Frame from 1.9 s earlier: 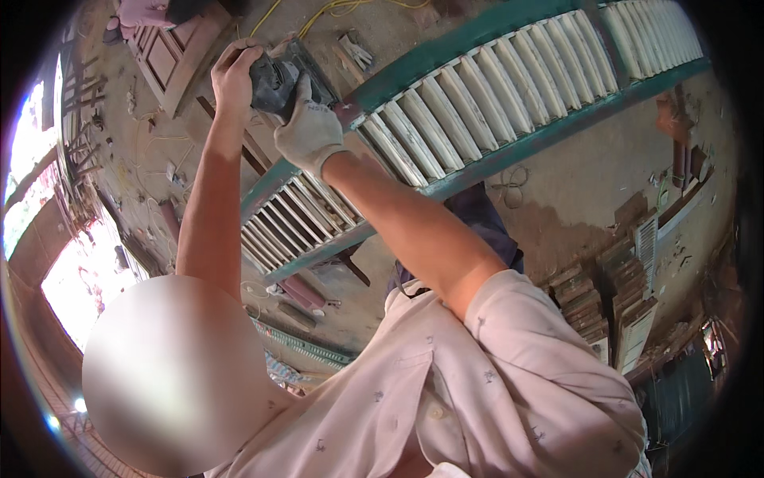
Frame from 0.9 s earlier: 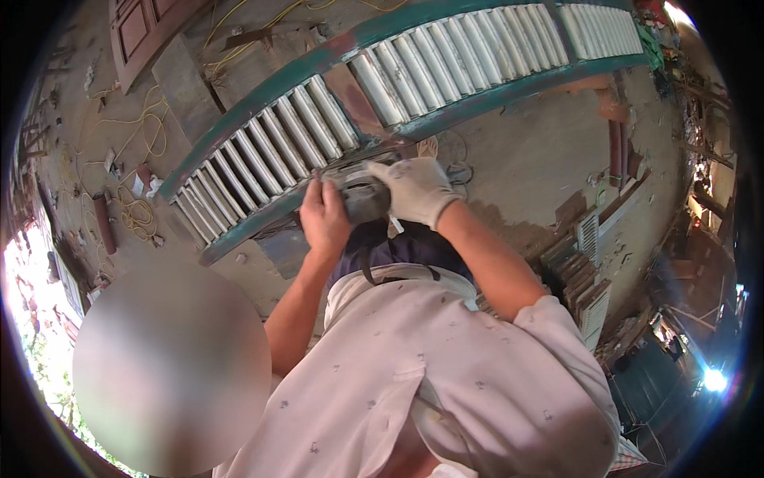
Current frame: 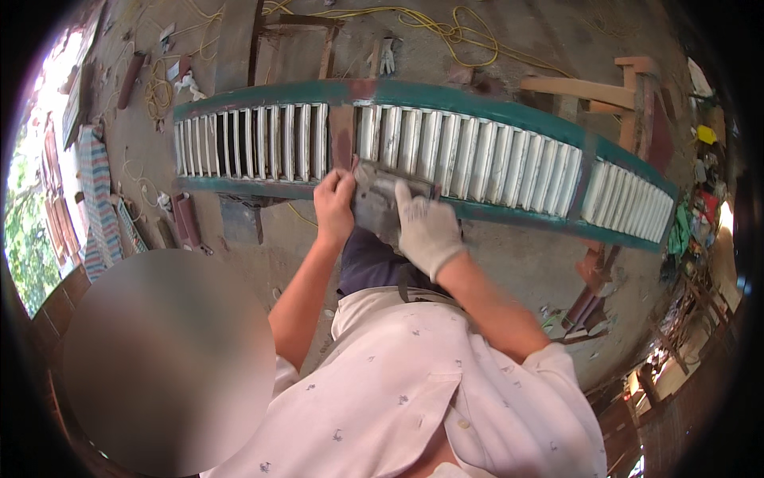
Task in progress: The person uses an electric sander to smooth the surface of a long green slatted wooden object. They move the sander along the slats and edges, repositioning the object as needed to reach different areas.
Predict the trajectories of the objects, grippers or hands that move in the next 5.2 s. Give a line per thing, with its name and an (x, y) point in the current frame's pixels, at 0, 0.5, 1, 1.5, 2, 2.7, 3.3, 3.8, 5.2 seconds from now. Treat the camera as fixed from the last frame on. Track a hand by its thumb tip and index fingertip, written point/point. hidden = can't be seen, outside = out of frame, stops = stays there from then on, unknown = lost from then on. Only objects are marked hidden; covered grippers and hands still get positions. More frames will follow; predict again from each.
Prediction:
electric sander: (384, 203) (424, 71) (367, 79) (460, 84) (544, 111) (369, 73) (342, 71) (397, 74) (385, 77)
left hand: (350, 177)/(351, 181) (402, 38)/(404, 46) (356, 110)/(354, 54) (461, 100)/(445, 64) (532, 120)/(528, 87) (359, 93)/(340, 42) (320, 140)/(286, 146) (321, 145)/(289, 154) (324, 143)/(293, 147)
right hand: (401, 229)/(404, 185) (460, 78)/(450, 62) (393, 80)/(387, 69) (471, 91)/(466, 72) (545, 123)/(537, 86) (356, 89)/(338, 35) (357, 90)/(338, 46) (413, 91)/(393, 51) (402, 95)/(393, 54)

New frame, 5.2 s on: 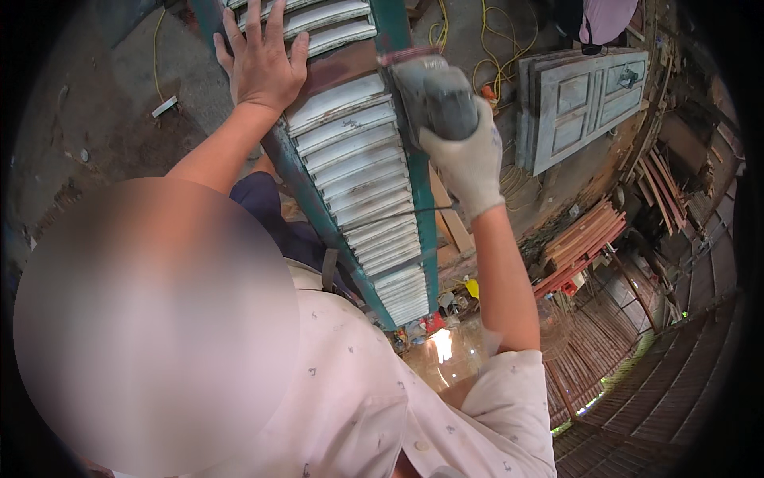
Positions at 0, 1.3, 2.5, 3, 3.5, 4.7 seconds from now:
electric sander: (434, 98) (452, 261) (451, 255) (455, 163) (423, 104) (454, 273)
left hand: (308, 38)/outside (477, 258)/(473, 248) (470, 243)/(462, 238) (476, 144)/(465, 133) (460, 31)/(464, 24) (470, 263)/(465, 254)
right hand: (425, 130)/(460, 99) (441, 268)/(462, 249) (435, 257)/(458, 239) (436, 181)/(465, 151) (435, 83)/(465, 69) (440, 274)/(463, 260)

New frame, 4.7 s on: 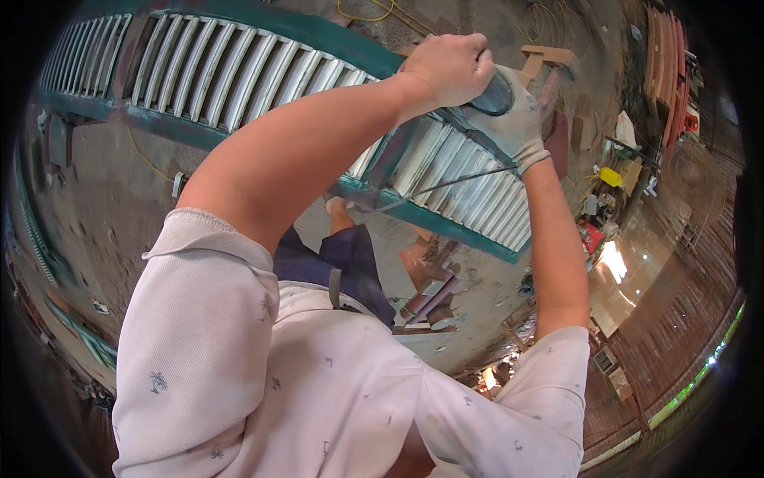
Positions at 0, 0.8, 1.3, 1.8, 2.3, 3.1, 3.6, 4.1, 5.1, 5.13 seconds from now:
electric sander: (483, 93) (477, 94) (380, 28) (206, 5) outside (448, 76) (439, 66) (430, 59) (487, 102) (483, 98)
left hand: (483, 56)/(474, 57) (459, 88)/(486, 68) (351, 33)/(374, 6) (187, 3)/outside (237, 5)/outside (425, 68)/(437, 51) (410, 77)/(432, 42) (399, 59)/(426, 31) (457, 93)/(477, 78) (453, 90)/(475, 75)
right hand: (461, 107)/(479, 65) (453, 114)/(481, 71) (357, 57)/(390, 19) outside (231, 2)/outside (425, 95)/(453, 55) (412, 85)/(448, 47) (401, 62)/(446, 40) (464, 111)/(492, 78) (460, 108)/(489, 75)

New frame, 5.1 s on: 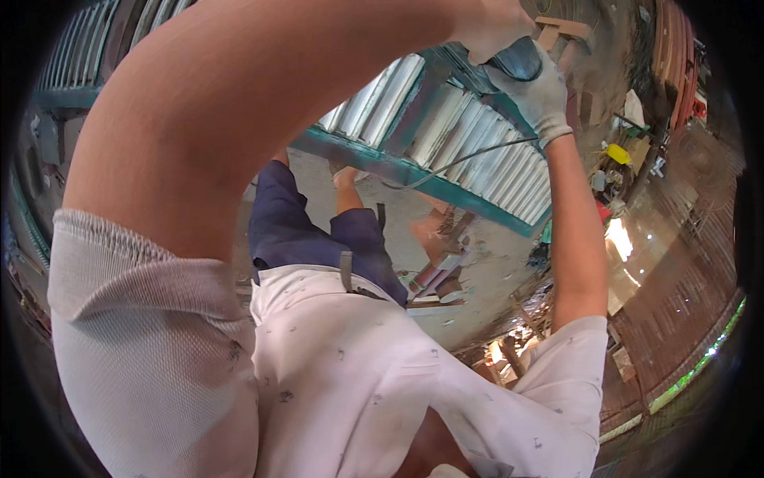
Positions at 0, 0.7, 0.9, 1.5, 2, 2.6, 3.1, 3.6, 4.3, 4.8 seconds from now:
electric sander: (507, 60) outside outside outside outside outside hidden outside outside outside
left hand: (476, 50)/(498, 36) outside (169, 17)/(132, 1) (155, 47)/(128, 47) (157, 43)/(127, 45) (151, 45)/(144, 45) (150, 45)/(144, 43) (151, 44)/(142, 43) (146, 47)/(135, 47) (149, 44)/(140, 42)
right hand: (484, 69)/(511, 38) outside outside outside outside outside unknown

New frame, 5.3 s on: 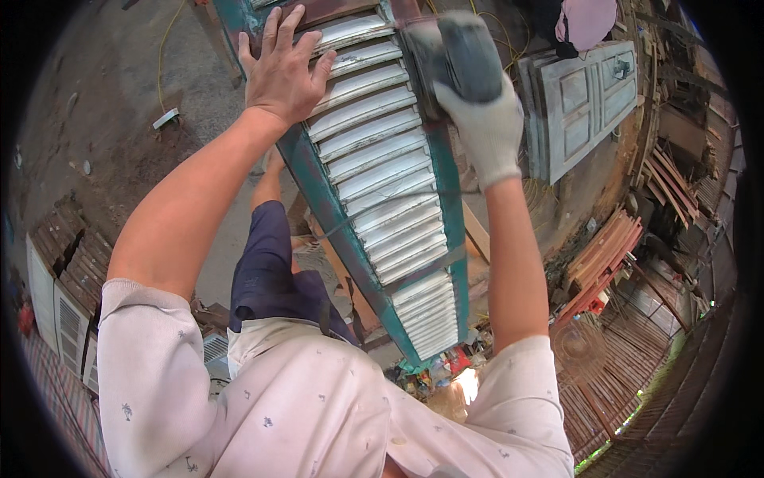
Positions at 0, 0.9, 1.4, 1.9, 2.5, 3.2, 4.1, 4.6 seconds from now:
electric sander: (456, 60) (476, 168) (479, 173) (475, 201) (477, 235) (472, 188) (484, 180) (474, 217)
left hand: (328, 55)/(316, 35) (321, 52)/(311, 36) (322, 48)/(312, 31) (318, 43)/(308, 25) (510, 258)/(498, 250) (516, 184)/(503, 181) (521, 152)/(502, 146) (513, 223)/(502, 219)
right hand: (437, 88)/(474, 71) (455, 194)/(489, 170) (463, 202)/(490, 176) (460, 229)/(491, 207) (465, 268)/(493, 248) (456, 210)/(486, 186) (459, 189)/(487, 163) (459, 244)/(484, 224)

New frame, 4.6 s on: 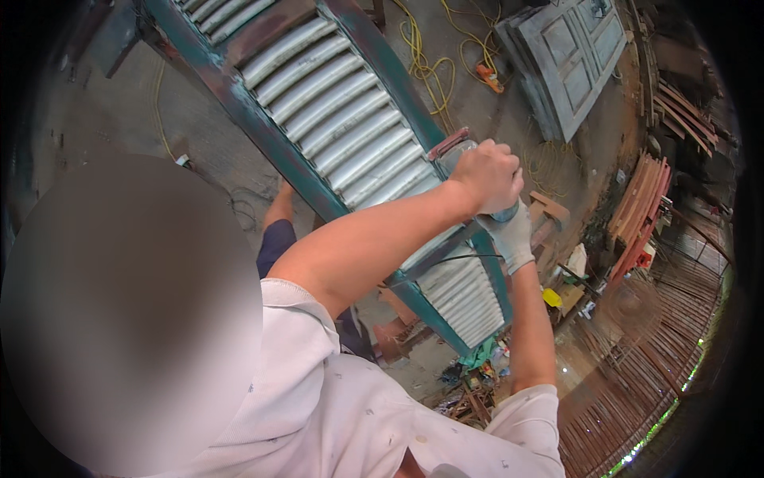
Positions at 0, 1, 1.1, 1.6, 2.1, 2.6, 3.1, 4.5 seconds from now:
electric sander: (477, 182) (410, 42) (441, 82) (494, 214) (481, 203) (377, 17) (441, 108) (515, 286)
long green slatted wooden shutter: (352, 149) (352, 149) (352, 149) (349, 162) (335, 152) stops
left hand: (516, 176)/(506, 176) outside (453, 46)/(444, 41) (401, 126)/(405, 90) (416, 85)/(427, 60) outside (464, 67)/(441, 75) (508, 298)/(525, 287)
right hand: (472, 214)/(493, 189) (399, 57)/(419, 50) (427, 108)/(448, 89) (490, 244)/(511, 220) (479, 234)/(502, 206) (398, 45)/(394, 46) (452, 135)/(450, 127) (513, 289)/(514, 284)

